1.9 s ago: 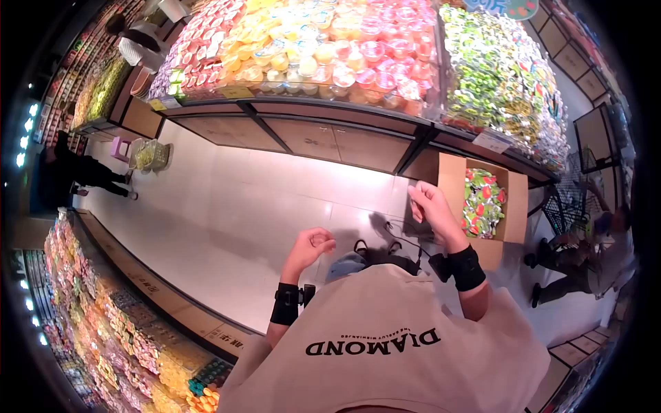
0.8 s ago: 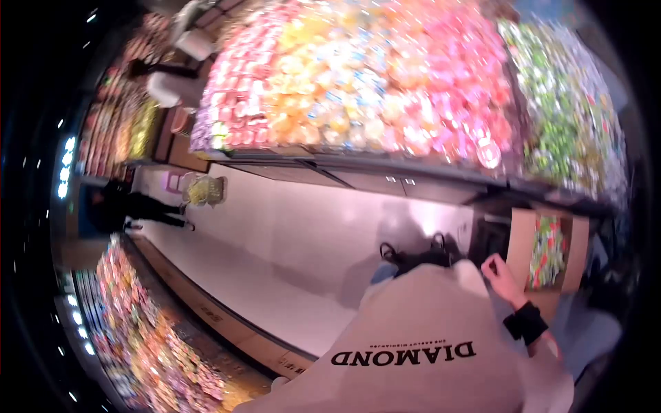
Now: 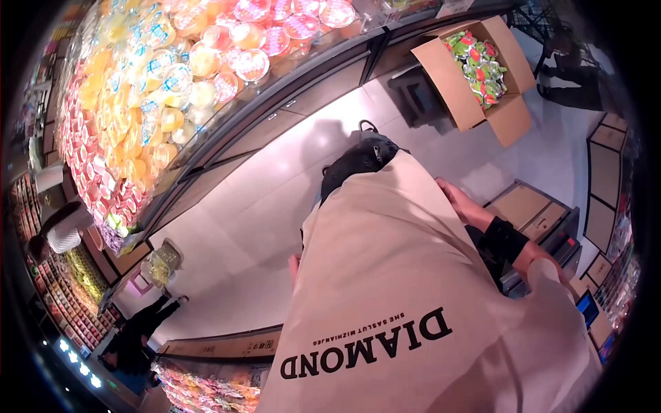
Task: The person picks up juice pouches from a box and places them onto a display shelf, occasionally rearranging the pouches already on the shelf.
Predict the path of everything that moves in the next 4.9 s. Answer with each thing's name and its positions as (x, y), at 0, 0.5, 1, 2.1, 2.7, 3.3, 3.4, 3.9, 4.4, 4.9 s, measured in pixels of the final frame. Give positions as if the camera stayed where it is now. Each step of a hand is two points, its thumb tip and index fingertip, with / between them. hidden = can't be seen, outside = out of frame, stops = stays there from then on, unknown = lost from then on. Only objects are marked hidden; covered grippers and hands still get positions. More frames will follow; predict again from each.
bunch of green and red juice pouches: hidden hidden hidden (491, 65) (462, 101) (432, 93) (421, 82) (465, 89) (440, 96) (436, 95)
left hand: (311, 258)/(305, 254) (311, 241)/(307, 240) (337, 173)/(336, 170) (456, 102)/(457, 95) (469, 102)/(466, 95) (453, 98)/(439, 76) (447, 99)/(431, 78) (478, 113)/(467, 88) (448, 97)/(442, 88) (438, 82)/(439, 82)
right hand: (432, 202)/(426, 193) (439, 180)/(439, 178) (502, 117)/(497, 118) (497, 70)/(488, 63) (490, 78)/(482, 63) (469, 47)/(470, 50) (487, 50)/(490, 54) (506, 79)/(504, 88) (478, 67)/(478, 76) (500, 60)/(500, 63)

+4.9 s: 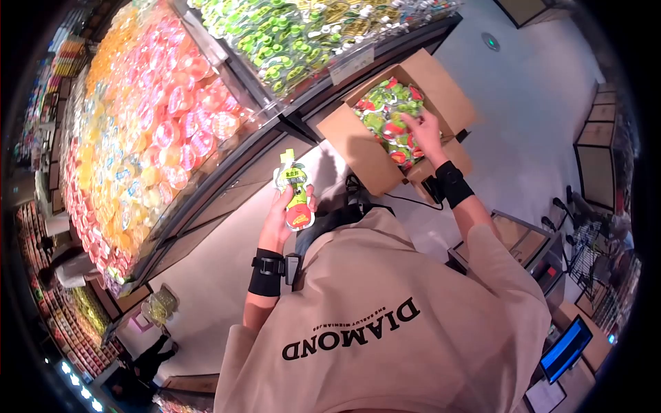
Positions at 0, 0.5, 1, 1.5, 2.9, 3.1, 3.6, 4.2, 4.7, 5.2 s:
bunch of green and red juice pouches: (294, 193) (316, 193) (292, 198) (300, 181) (278, 194) (256, 198) (150, 224) (120, 182) (127, 150) (146, 136)
green and red juice pouch: hidden hidden (388, 132) (335, 131) hidden hidden hidden hidden hidden hidden
green and red juice pouch: hidden hidden hidden hidden (413, 146) (413, 147) (415, 126) outside outside outside
left hand: (290, 184)/(303, 176) (320, 200)/(324, 181) (293, 198)/(304, 187) (296, 171)/(306, 166) (273, 206)/(290, 183) (250, 210)/(268, 186) (147, 236)/(159, 209) (116, 198)/(131, 166) (121, 153)/(132, 140) (141, 147)/(154, 127)
right hand: (403, 114)/(407, 115) (337, 164)/(341, 166) (383, 124)/(392, 119) (352, 151)/(348, 146) (411, 136)/(417, 136) (413, 132)/(422, 129) (430, 100)/(420, 93) unknown

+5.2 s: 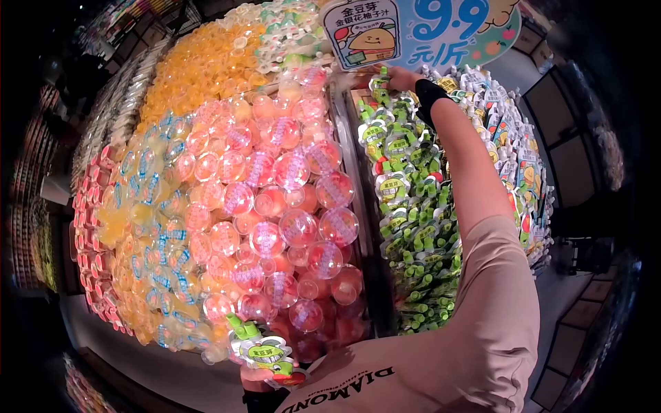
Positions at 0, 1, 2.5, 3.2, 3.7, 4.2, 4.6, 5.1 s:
bunch of green and red juice pouches: (264, 353) (278, 344) (283, 336) (314, 360) (348, 412) (351, 409) (385, 395) (317, 353)
green and red juice pouch: (379, 87) (387, 85) (393, 106) hidden hidden hidden hidden hidden
green and red juice pouch: hidden hidden hidden hidden hidden outside (409, 399) (490, 230)
left hand: (264, 374)/(273, 340) (277, 364)/(283, 339) (277, 355)/(280, 322) (304, 378)/(323, 341) outside/(363, 402) outside/(370, 397) (397, 409)/(401, 372) (336, 355)/(336, 336)
right hand: (380, 83)/(383, 80) (390, 87)/(390, 76) (406, 107)/(403, 101) (474, 378)/(465, 359) outside outside/(379, 388) (407, 401)/(425, 367) (510, 198)/(488, 199)

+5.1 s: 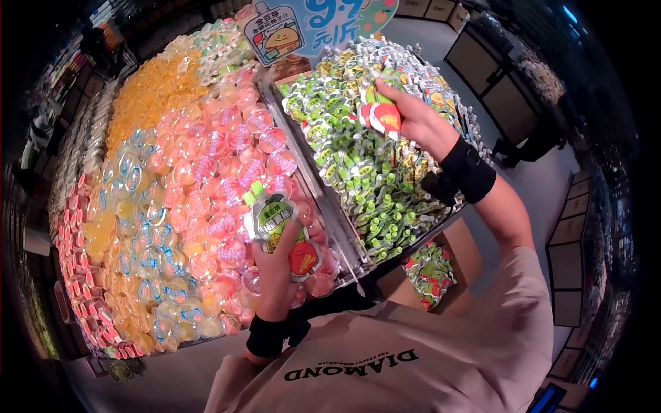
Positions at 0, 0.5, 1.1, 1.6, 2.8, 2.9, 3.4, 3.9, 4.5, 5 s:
bunch of green and red juice pouches: (281, 231) (244, 269) (249, 264) (256, 257) (287, 241) (302, 250) (336, 285) (302, 48) (283, 65) (281, 70)
green and red juice pouch: (379, 109) (314, 51) (310, 72) (298, 75) hidden hidden hidden hidden hidden hidden
left hand: (295, 223)/(293, 214) (247, 265)/(236, 258) (250, 260)/(242, 255) (257, 252)/(251, 248) (285, 238)/(297, 223) (305, 245)/(316, 230) (353, 288)/(359, 255) (298, 192)/(296, 170) (316, 96)/(290, 102) (320, 98)/(293, 99)
right hand: (377, 80)/(369, 92) (308, 48)/(314, 42) (311, 75)/(319, 75) (294, 74)/(297, 63) (489, 127)/(477, 111) (518, 184)/(504, 161) (325, 279)/(324, 273) (295, 36)/(295, 28) (283, 61)/(279, 51) (279, 70)/(278, 65)

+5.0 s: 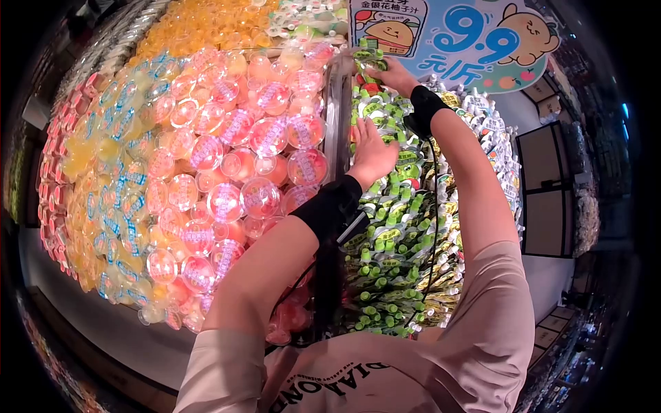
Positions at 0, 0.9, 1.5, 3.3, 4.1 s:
bunch of green and red juice pouches: (370, 69) (361, 75) (362, 74) (376, 92) hidden
left hand: (396, 140)/(364, 117) (394, 143)/(362, 116) (394, 142)/(361, 115) (395, 144)/(362, 114) (442, 382)/(463, 350)
right hand: (367, 68)/(369, 61) (357, 69)/(358, 66) (363, 77)/(361, 60) (379, 91)/(380, 90) unknown

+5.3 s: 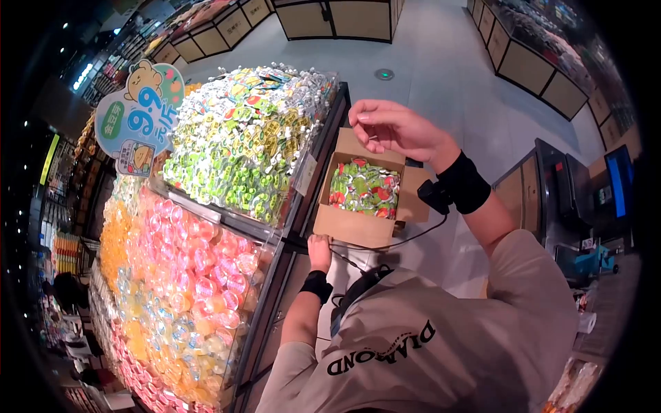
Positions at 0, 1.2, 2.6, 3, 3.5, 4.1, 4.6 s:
bunch of green and red juice pouches: hidden hidden (342, 192) (329, 203) (342, 199) (319, 215) (331, 187)
left hand: (328, 239)/(329, 238) (353, 230)/(347, 204) (336, 174)/(343, 176) (329, 192)/(339, 188) (342, 190)/(350, 192) (327, 212)/(328, 210) (342, 193)/(328, 183)
right hand: (362, 115)/(356, 123) (373, 207)/(370, 193) (361, 193)/(367, 190) (379, 200)/(384, 186) (346, 182)/(352, 182) (356, 184)/(363, 178) (347, 177)/(353, 174)

